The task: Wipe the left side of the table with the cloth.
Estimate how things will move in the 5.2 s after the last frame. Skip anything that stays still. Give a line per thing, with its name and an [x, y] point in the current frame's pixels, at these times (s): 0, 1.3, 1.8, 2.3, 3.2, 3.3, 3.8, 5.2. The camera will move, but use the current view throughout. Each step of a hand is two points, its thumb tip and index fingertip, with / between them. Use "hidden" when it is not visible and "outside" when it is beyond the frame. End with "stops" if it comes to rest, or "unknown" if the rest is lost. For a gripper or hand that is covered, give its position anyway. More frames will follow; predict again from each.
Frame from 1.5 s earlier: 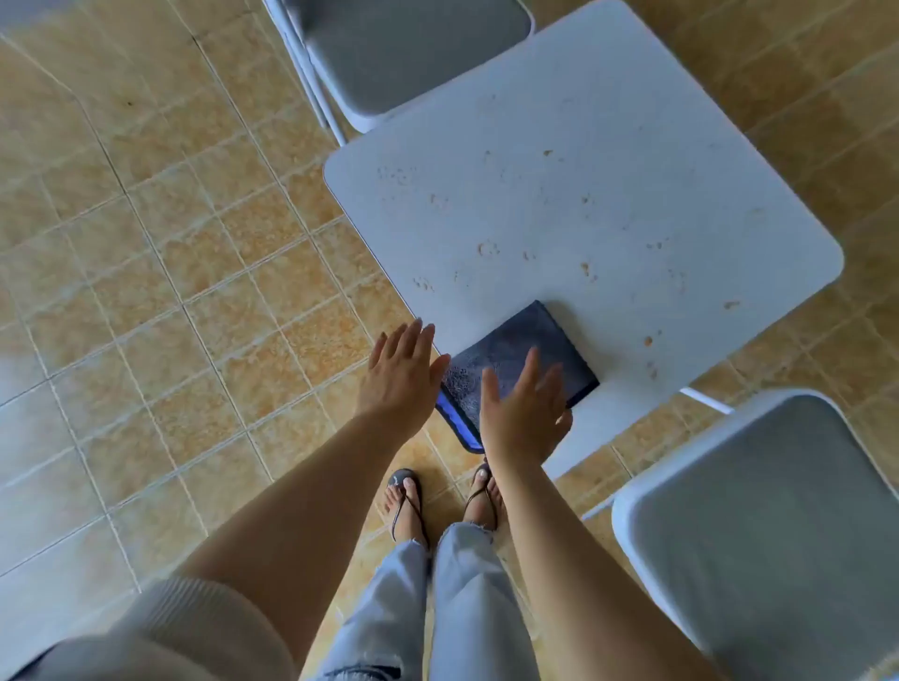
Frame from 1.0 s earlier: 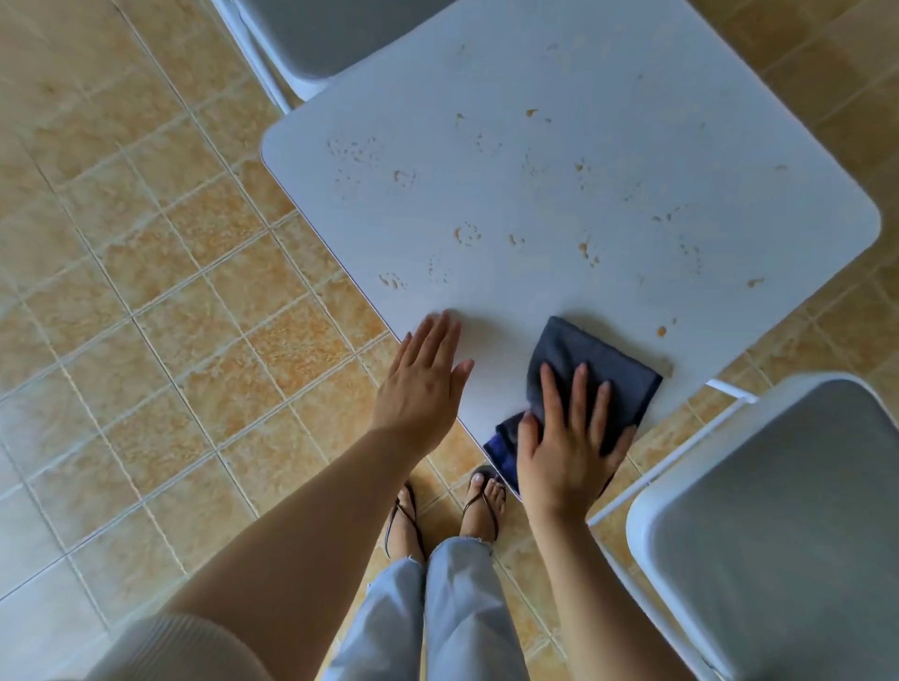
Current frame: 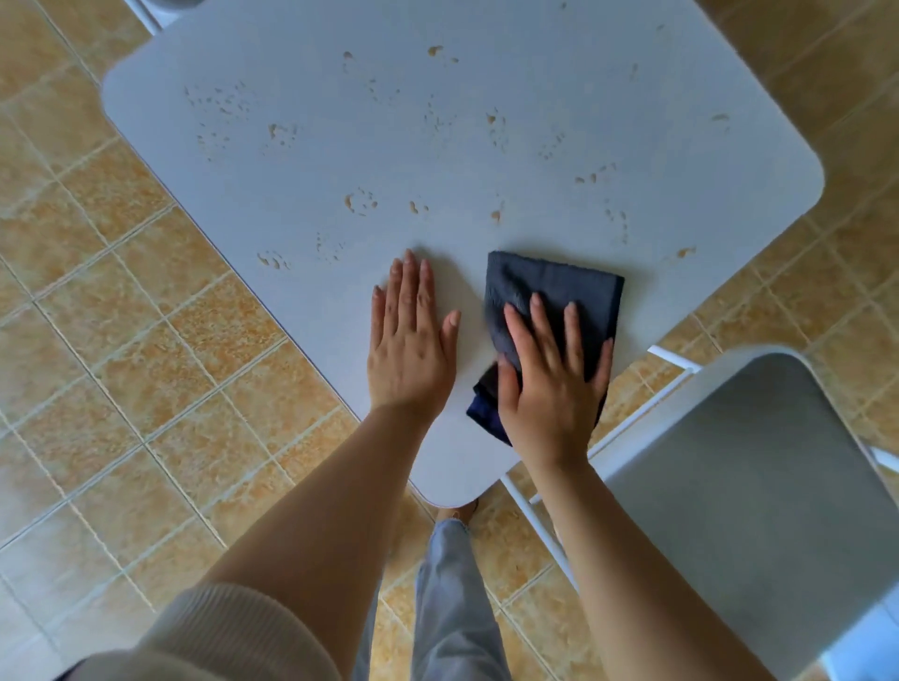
dark gray cleaning cloth: [548, 333] [625, 260] [615, 245] [605, 154] [656, 153] [686, 125] [534, 161] [413, 214]
left hand: [447, 310]/[414, 263] [443, 310]/[412, 264] [504, 266]/[482, 219] [503, 265]/[483, 217] [505, 265]/[485, 218] [505, 265]/[485, 218] [459, 286]/[434, 240] [379, 343]/[344, 298]
right hand: [518, 350]/[529, 309] [590, 287]/[597, 246] [590, 261]/[600, 222] [560, 186]/[572, 142] [625, 172]/[634, 139] [640, 150]/[655, 115] [496, 198]/[495, 156] [402, 255]/[382, 213]

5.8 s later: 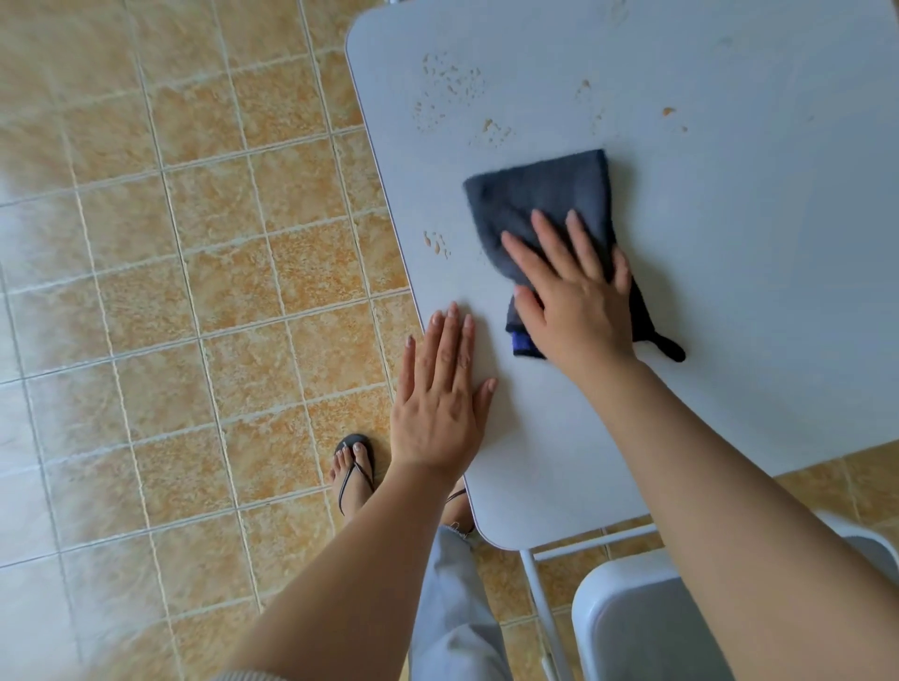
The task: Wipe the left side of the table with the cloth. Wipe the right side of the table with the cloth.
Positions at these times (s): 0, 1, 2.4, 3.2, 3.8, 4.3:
dark gray cleaning cloth: [553, 247] [597, 247] [655, 159] [533, 96] [521, 54] [530, 75]
left hand: [483, 372]/[455, 318] [464, 379]/[441, 322] [442, 227]/[415, 180] [438, 207]/[404, 161] [439, 211]/[408, 162] [433, 208]/[396, 165]
right hand: [532, 294]/[520, 247] [554, 275]/[552, 224] [601, 175]/[621, 132] [497, 140]/[496, 95] [488, 97]/[481, 51] [502, 114]/[493, 67]

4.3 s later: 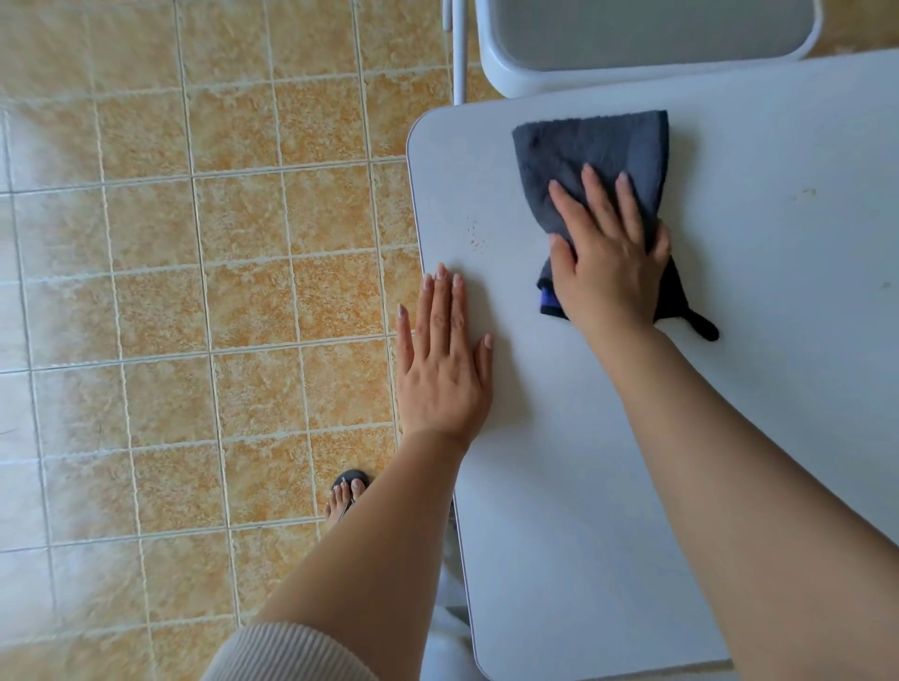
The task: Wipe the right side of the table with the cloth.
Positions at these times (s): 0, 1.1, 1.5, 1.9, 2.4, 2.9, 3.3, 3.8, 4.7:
dark gray cleaning cloth: [598, 205] [623, 293] [547, 223] [597, 184] [616, 200] [505, 230] [569, 433] [544, 460] [674, 573]
left hand: [476, 330]/[443, 279] [452, 307]/[420, 259] [451, 306]/[421, 259] [451, 308]/[421, 260] [452, 307]/[422, 261] [446, 312]/[416, 263] [473, 355]/[449, 297] [491, 386]/[473, 325] [601, 414]/[597, 354]
right hand: [562, 238]/[560, 187] [596, 312]/[591, 265] [526, 270]/[519, 219] [547, 212]/[551, 160] [583, 230]/[582, 179] [486, 275]/[472, 226] [548, 457]/[544, 408] [510, 477]/[521, 432] [644, 573]/[673, 537]

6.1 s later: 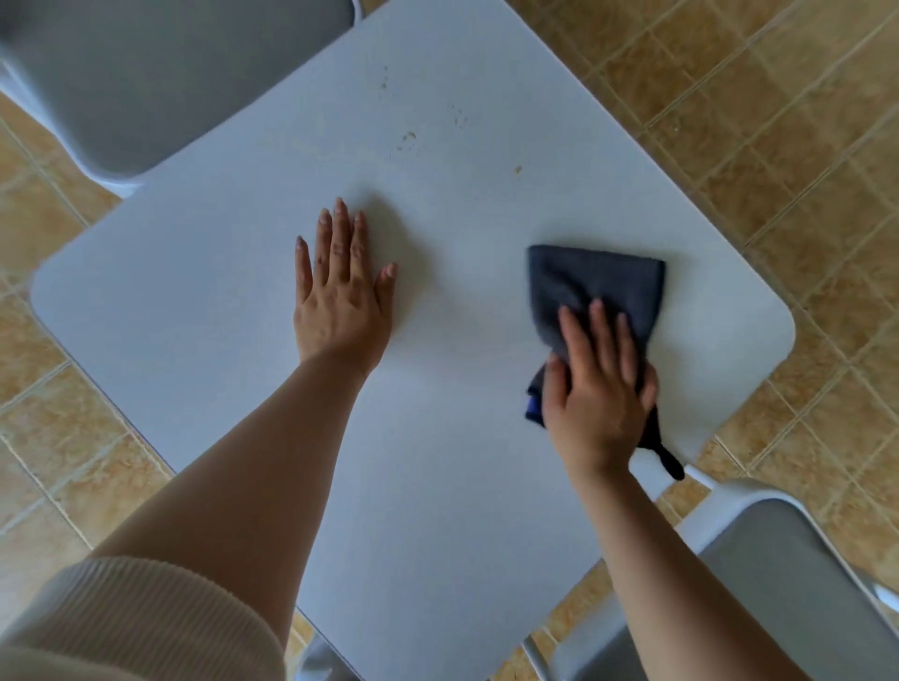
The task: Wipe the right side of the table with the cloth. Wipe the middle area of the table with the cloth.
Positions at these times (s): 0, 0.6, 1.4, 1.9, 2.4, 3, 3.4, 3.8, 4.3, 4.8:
dark gray cleaning cloth: [596, 337] [506, 261] [446, 219] [424, 124] [523, 164] [473, 17] [403, 106] [373, 98] [437, 189] [351, 258]
left hand: [380, 262]/[342, 213] [349, 246]/[317, 204] [307, 228]/[273, 183] [306, 229]/[273, 184] [283, 209]/[247, 166] [287, 213]/[248, 170] [284, 211]/[247, 171] [273, 205]/[240, 169] [221, 258]/[181, 224] [218, 260]/[181, 223]
right hand: [565, 347]/[577, 307] [490, 287]/[495, 246] [441, 249]/[433, 210] [396, 157]/[395, 116] [492, 185]/[502, 147] [434, 39]/outside [403, 140]/[394, 101] [343, 137]/[335, 97] [409, 219]/[410, 178] [351, 292]/[339, 250]

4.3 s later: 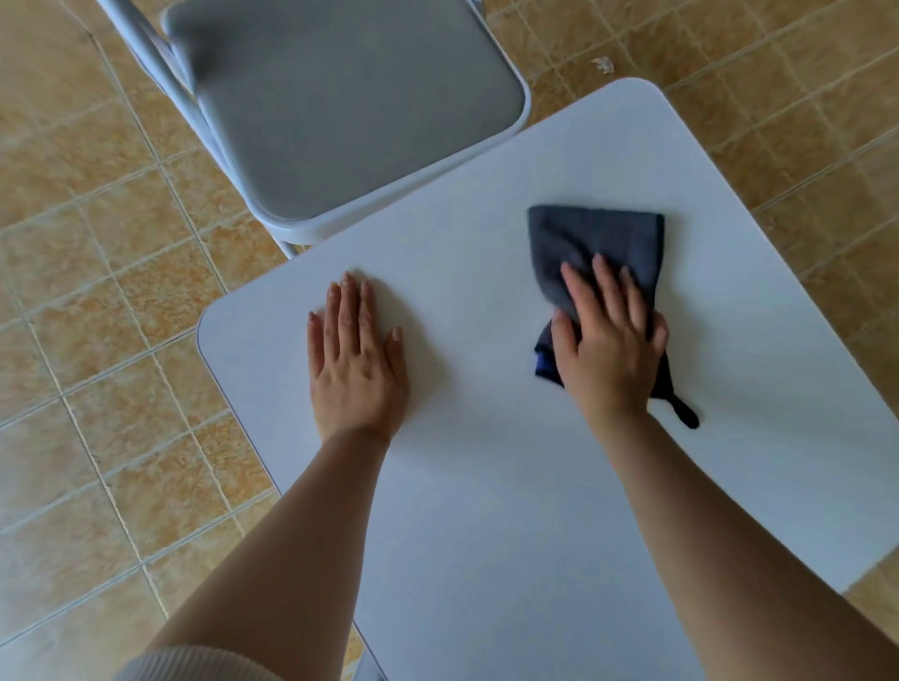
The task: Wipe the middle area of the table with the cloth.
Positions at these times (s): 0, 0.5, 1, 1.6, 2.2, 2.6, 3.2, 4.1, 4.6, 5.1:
dark gray cleaning cloth: [598, 292] [506, 346] [518, 302] [652, 414] [734, 518] [650, 474] [732, 418] [720, 410] [695, 346] [619, 428]
left hand: [385, 326]/[351, 284] [383, 327]/[351, 283] [385, 330]/[350, 285] [443, 435]/[417, 380] [536, 470]/[509, 407] [581, 433]/[555, 375] [611, 420]/[592, 363] [605, 418]/[591, 361] [563, 424]/[540, 368] [437, 437]/[402, 388]
right hand: [564, 314]/[569, 274] [499, 379]/[495, 336] [480, 327]/[487, 285] [596, 426]/[621, 388] [677, 525]/[706, 488] [615, 498]/[625, 451] [694, 430]/[704, 387] [691, 437]/[699, 397] [647, 358]/[662, 317] [584, 439]/[591, 394]

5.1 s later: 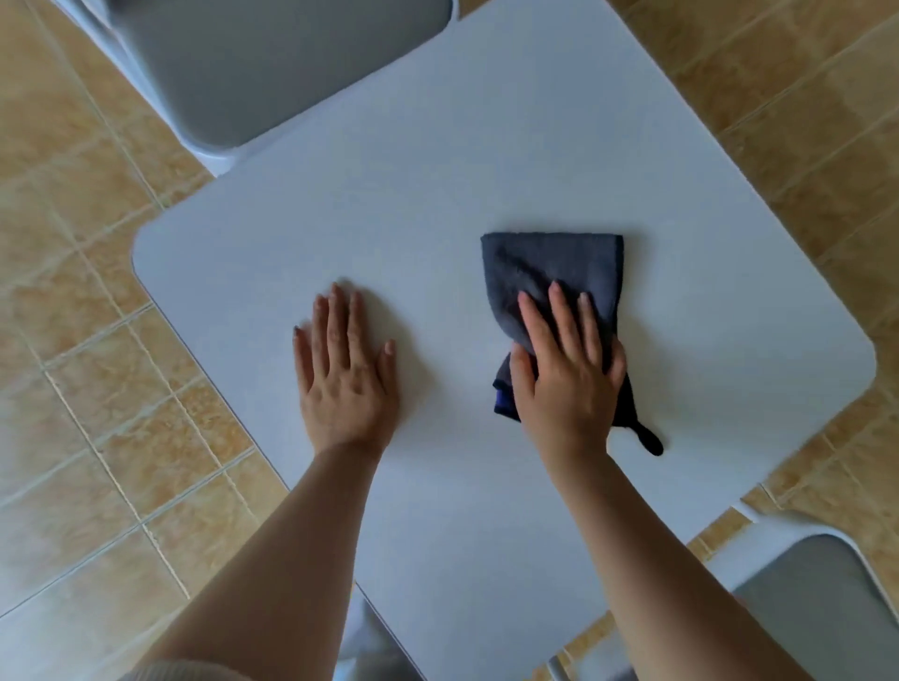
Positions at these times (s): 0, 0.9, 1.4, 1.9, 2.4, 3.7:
dark gray cleaning cloth: [556, 320] [481, 197] [511, 241] [331, 246] [527, 343] [399, 470]
left hand: [377, 341]/[339, 296] [374, 341]/[338, 296] [358, 361]/[322, 318] [344, 404]/[301, 366] [344, 402]/[299, 363] [339, 514]/[307, 461]
right hand: [523, 334]/[529, 291] [440, 225]/[443, 180] [476, 260]/[474, 219] [331, 286]/[302, 250] [503, 374]/[498, 335] [393, 497]/[381, 455]

